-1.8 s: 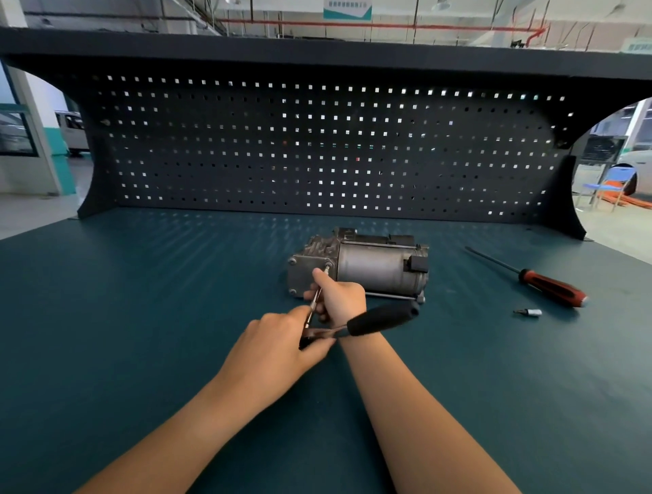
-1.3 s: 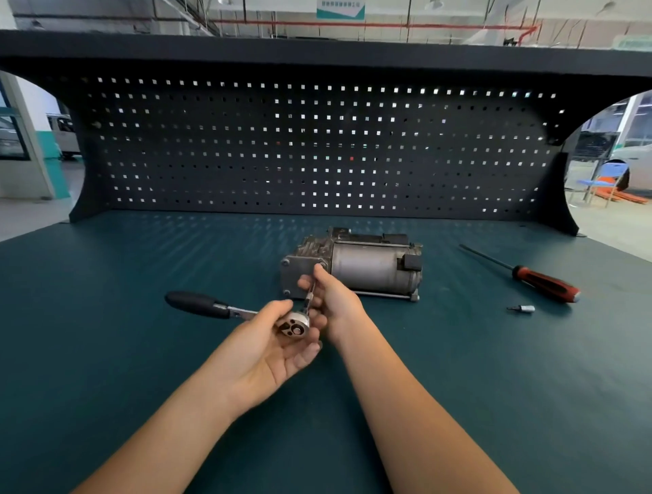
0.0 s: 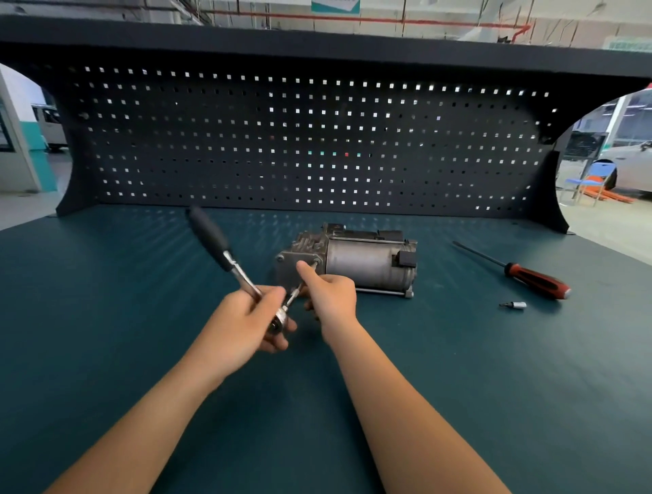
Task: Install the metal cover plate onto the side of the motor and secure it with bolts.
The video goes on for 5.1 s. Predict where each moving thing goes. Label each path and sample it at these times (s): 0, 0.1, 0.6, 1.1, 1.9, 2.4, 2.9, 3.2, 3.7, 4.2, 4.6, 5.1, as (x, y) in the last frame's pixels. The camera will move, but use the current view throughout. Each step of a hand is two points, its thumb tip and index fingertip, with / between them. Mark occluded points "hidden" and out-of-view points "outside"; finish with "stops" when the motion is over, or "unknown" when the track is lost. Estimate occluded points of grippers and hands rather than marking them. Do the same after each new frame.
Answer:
ratchet wrench with black handle and extension bit: (237, 272) (287, 289) (336, 333) (252, 288) (327, 332) (310, 314) (230, 252) (213, 264) (280, 313) (219, 279) (271, 280) (282, 295)
left hand: (278, 285)/(292, 295) (306, 303)/(307, 313) (312, 313)/(314, 302) (302, 296)/(320, 297) (320, 318)/(316, 290) (304, 301)/(306, 267) (257, 251)/(266, 274) (266, 271)/(263, 273) (276, 287)/(276, 264) (248, 261)/(256, 277) (290, 289)/(283, 270) (296, 282)/(283, 291)
right hand: (298, 262)/(304, 292) (298, 270)/(313, 296) (307, 267)/(296, 282) (302, 268)/(301, 289) (300, 268)/(298, 288) (294, 261)/(290, 275) (292, 248)/(286, 257) (293, 247)/(287, 256) (290, 250)/(283, 262) (294, 248)/(283, 257) (295, 251)/(288, 262) (296, 251)/(290, 271)

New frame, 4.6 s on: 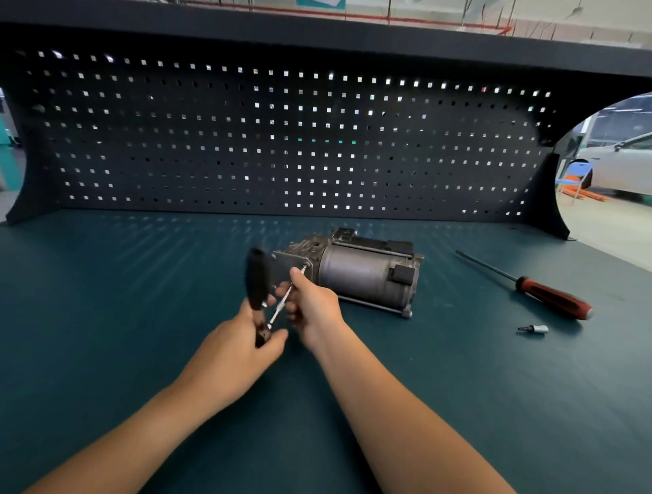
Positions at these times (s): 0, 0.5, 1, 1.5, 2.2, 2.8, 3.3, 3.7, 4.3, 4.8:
ratchet wrench with black handle and extension bit: (260, 310) (274, 327) (202, 299) (249, 304) (198, 318) (210, 285) (203, 299) (184, 307) (159, 303) (163, 314)
left hand: (283, 321)/(275, 298) (292, 316)/(275, 323) (253, 296)/(271, 313) (268, 305)/(278, 308) (255, 293)/(276, 308) (270, 317)/(290, 295) (276, 318)/(288, 306) (255, 307)/(258, 297) (229, 311)/(231, 298) (226, 310)/(227, 299)
right hand: (288, 272)/(280, 286) (289, 271)/(283, 296) (288, 265)/(279, 283) (293, 269)/(278, 279) (287, 269)/(277, 278) (292, 267)/(279, 277) (291, 269)/(283, 278) (293, 269)/(276, 275) (254, 269)/(241, 273) (252, 269)/(242, 271)

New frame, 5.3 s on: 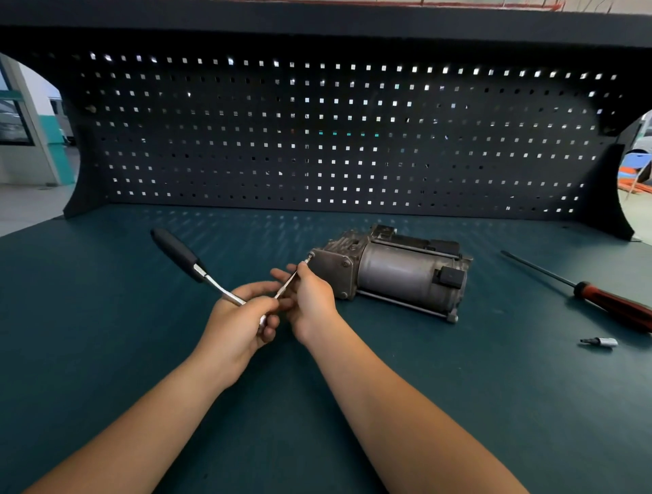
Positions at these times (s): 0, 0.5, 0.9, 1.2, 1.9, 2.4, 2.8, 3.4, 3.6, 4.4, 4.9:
ratchet wrench with black handle and extension bit: (215, 284) (201, 280) (212, 284) (216, 285) (204, 297) (234, 286) (216, 285) (204, 285) (204, 285) (209, 287) (218, 292)
left hand: (275, 304)/(284, 286) (263, 293)/(275, 287) (256, 319)/(279, 309) (258, 318)/(277, 310) (256, 312)/(271, 303) (266, 319)/(284, 310) (270, 312)/(283, 304) (259, 310)/(272, 303) (265, 304)/(274, 294) (272, 303)/(284, 297) (272, 312)/(287, 307)
right hand: (296, 264)/(282, 268) (293, 266)/(281, 272) (282, 302)/(279, 300) (288, 300)/(276, 303) (284, 300)/(278, 296) (294, 302)/(285, 298) (287, 288)/(279, 294) (288, 288)/(280, 290) (289, 270)/(280, 273) (465, 208)/(454, 206) (445, 261)/(447, 259)

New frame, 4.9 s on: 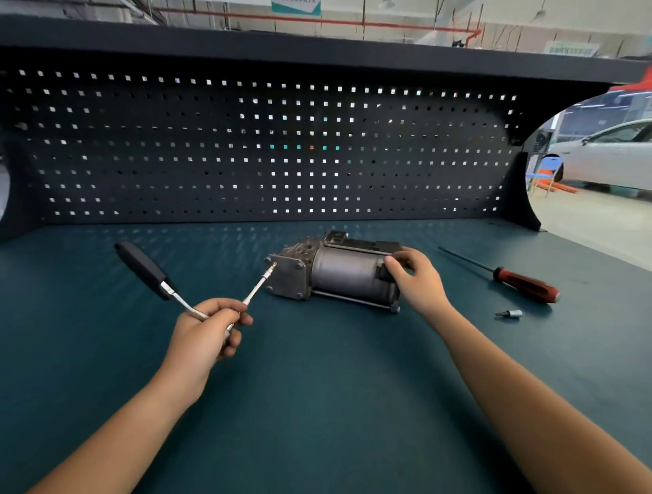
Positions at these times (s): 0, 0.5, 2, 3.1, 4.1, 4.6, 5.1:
ratchet wrench with black handle and extension bit: (179, 300) (162, 300) (222, 349) (222, 349) (222, 349) (245, 358) (298, 373)
gray metal motor with bolted cover plate: (336, 270) (326, 290) (326, 301) (325, 295) (325, 289) stops
left hand: (233, 316)/(246, 310) (217, 312)/(230, 305) (292, 329)/(278, 288) (296, 323)/(281, 303) (287, 317)/(278, 309) (274, 353)/(289, 329) (128, 236)/(156, 242)
right hand: (386, 258)/(389, 256) (391, 268)/(385, 265) (378, 283)/(378, 285) (357, 316)/(368, 299) (372, 308)/(372, 293) (282, 375)/(283, 320) (330, 371)/(334, 352)

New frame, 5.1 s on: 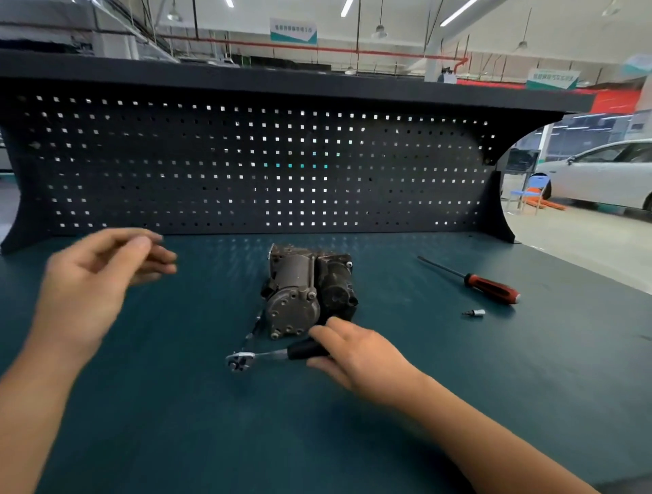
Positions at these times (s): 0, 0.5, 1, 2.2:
ratchet wrench with black handle and extension bit: (277, 354) (452, 268) (437, 294) (422, 296)
gray metal motor with bolted cover plate: (308, 289) (308, 289) (308, 289) (261, 307)
left hand: (139, 236)/(162, 241) (221, 293)/(228, 289) (251, 256)/(249, 252) (200, 308)/(194, 290)
right hand: (305, 353)/(311, 340) (459, 275)/(447, 294) (433, 292)/(458, 311) (318, 329)/(325, 272)

